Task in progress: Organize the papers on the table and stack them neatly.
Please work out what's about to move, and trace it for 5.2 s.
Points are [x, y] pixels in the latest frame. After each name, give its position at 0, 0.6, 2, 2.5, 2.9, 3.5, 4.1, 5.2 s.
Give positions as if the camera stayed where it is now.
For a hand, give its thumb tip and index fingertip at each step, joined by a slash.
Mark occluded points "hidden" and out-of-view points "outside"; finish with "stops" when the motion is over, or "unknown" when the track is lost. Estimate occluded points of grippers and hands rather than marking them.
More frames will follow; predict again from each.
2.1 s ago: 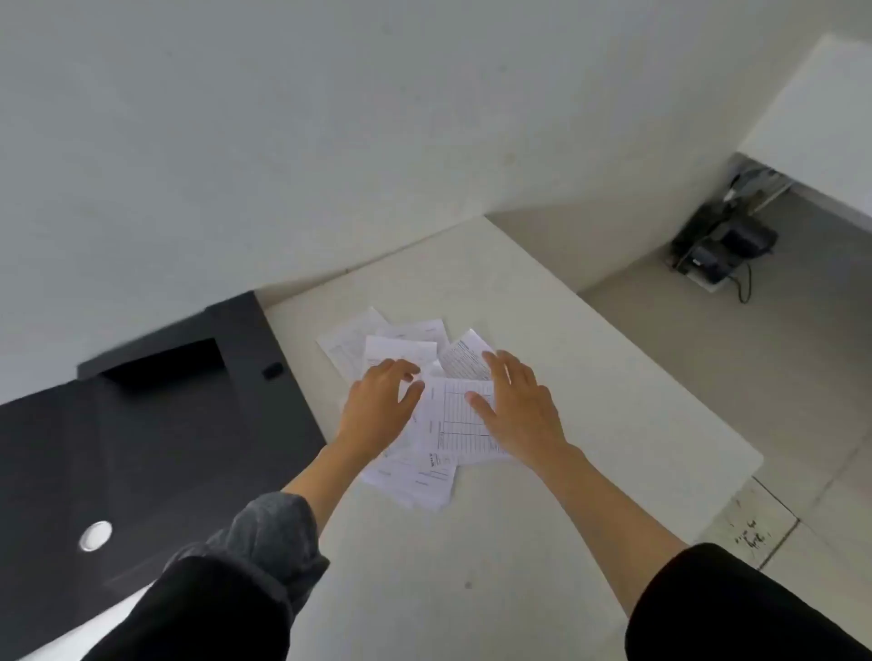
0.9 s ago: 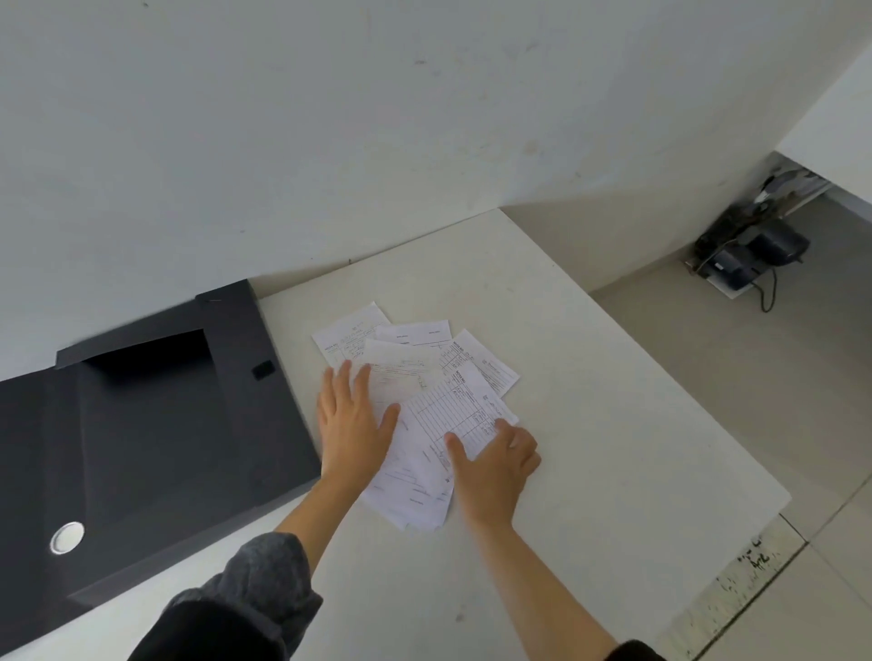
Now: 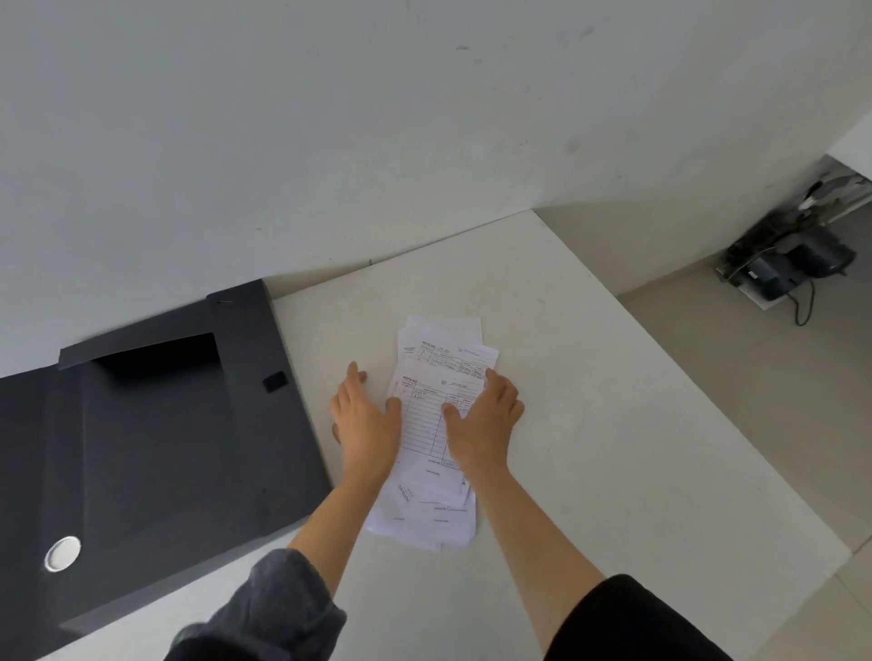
stack of white paper forms: [429, 431] [434, 429] [431, 424] [430, 423] [430, 423] [437, 416] [427, 393] [434, 278]
left hand: [388, 395]/[350, 359] [416, 433]/[367, 397] [414, 403]/[374, 391] [421, 401]/[385, 376] [416, 404]/[389, 378] [424, 412]/[428, 385] [397, 394]/[381, 356] [372, 291]/[382, 256]
right hand: [449, 401]/[491, 368] [466, 433]/[484, 401] [452, 423]/[476, 377] [444, 432]/[468, 382] [442, 432]/[468, 384] [445, 432]/[475, 382] [463, 399]/[459, 380] [483, 297]/[478, 261]

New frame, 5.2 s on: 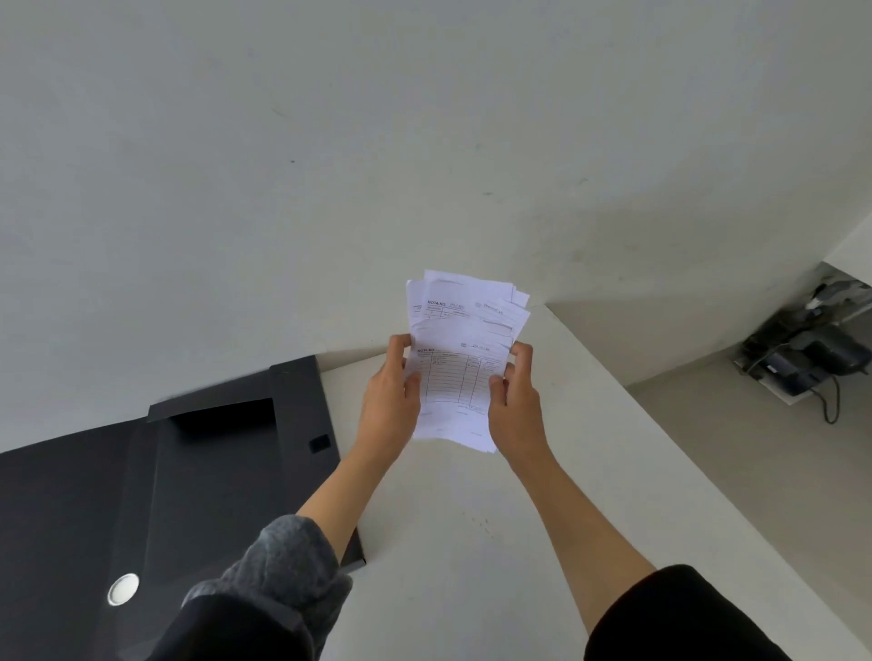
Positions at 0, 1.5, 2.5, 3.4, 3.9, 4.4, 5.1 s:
stack of white paper forms: [461, 361] [453, 448] [445, 457] [444, 383] [450, 406] stops
left hand: [411, 370]/[420, 343] [414, 428]/[423, 418] [409, 423]/[410, 413] [411, 408]/[407, 404] [421, 426]/[413, 418] [419, 418]/[416, 409] [418, 415]/[414, 398]
right hand: [500, 378]/[496, 349] [478, 411]/[495, 346] [481, 432]/[488, 374] [479, 369]/[479, 326] [481, 393]/[477, 361] [484, 391]/[471, 348] [477, 390]/[471, 358]

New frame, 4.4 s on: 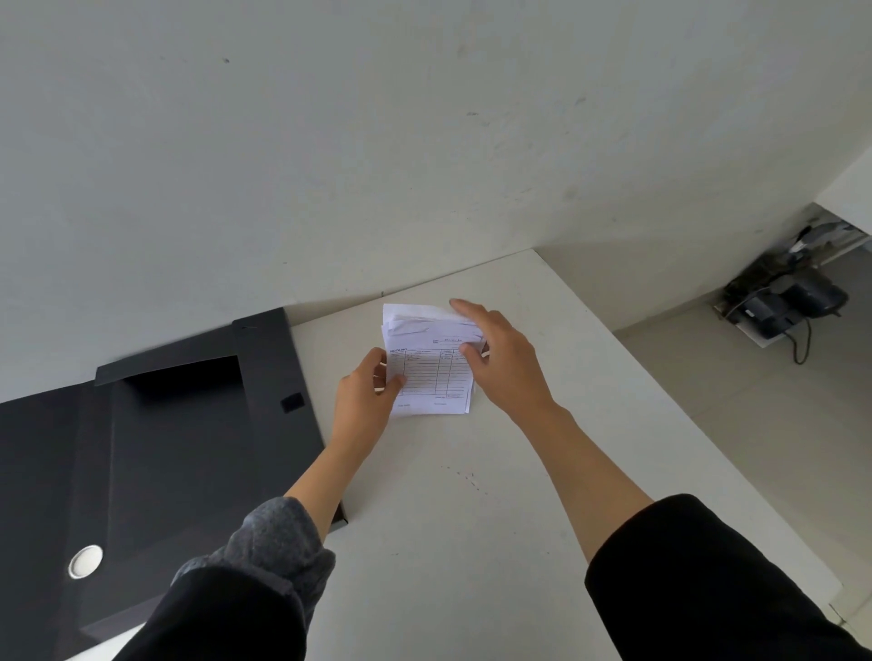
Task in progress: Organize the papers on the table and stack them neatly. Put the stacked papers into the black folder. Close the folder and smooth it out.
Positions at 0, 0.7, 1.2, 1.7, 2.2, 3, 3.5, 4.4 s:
stack of white paper forms: [431, 360] [426, 357] [429, 361] [442, 386] [344, 394] [190, 449] [237, 454] [231, 456]
left hand: [400, 373]/[397, 363] [399, 370]/[395, 351] [391, 363]/[394, 362] [405, 378]/[407, 380] [306, 409]/[304, 399] [155, 474]/[151, 463] [207, 478]/[219, 461] outside
right hand: [470, 342]/[456, 295] [463, 342]/[456, 306] [474, 334]/[459, 320] [489, 341]/[482, 308] [394, 411]/[383, 372] [207, 558]/[306, 451] [215, 550]/[305, 457] outside/[32, 561]

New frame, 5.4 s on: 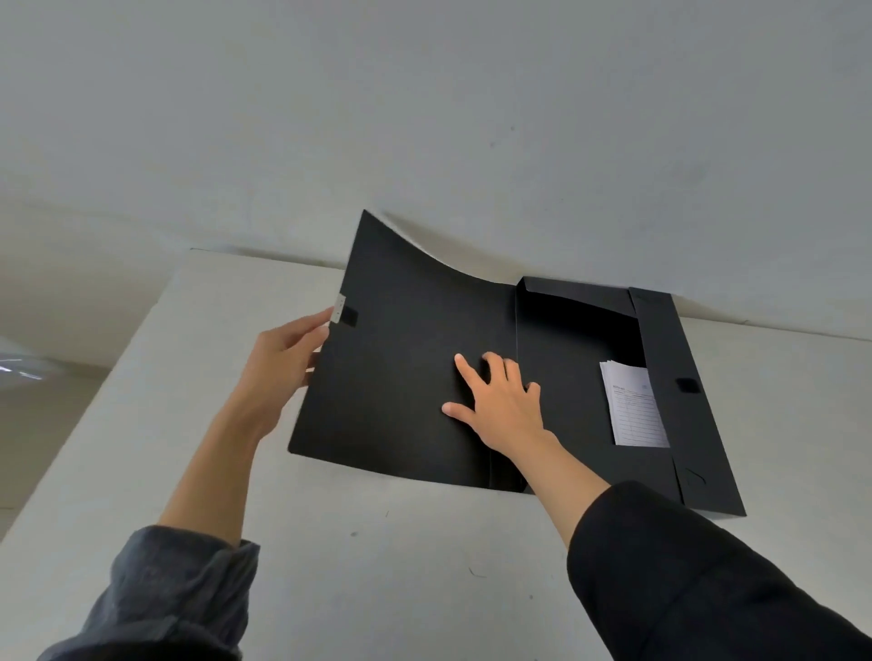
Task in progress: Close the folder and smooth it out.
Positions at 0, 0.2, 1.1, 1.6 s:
black box folder: [511, 382] [517, 369] [596, 393] [593, 392]
left hand: [326, 327]/[338, 309] [375, 302]/[391, 274] [661, 425]/[647, 379] [657, 451]/[619, 396]
right hand: [445, 402]/[460, 352] [462, 360]/[456, 347] [755, 467]/[742, 425] [686, 435]/[707, 396]

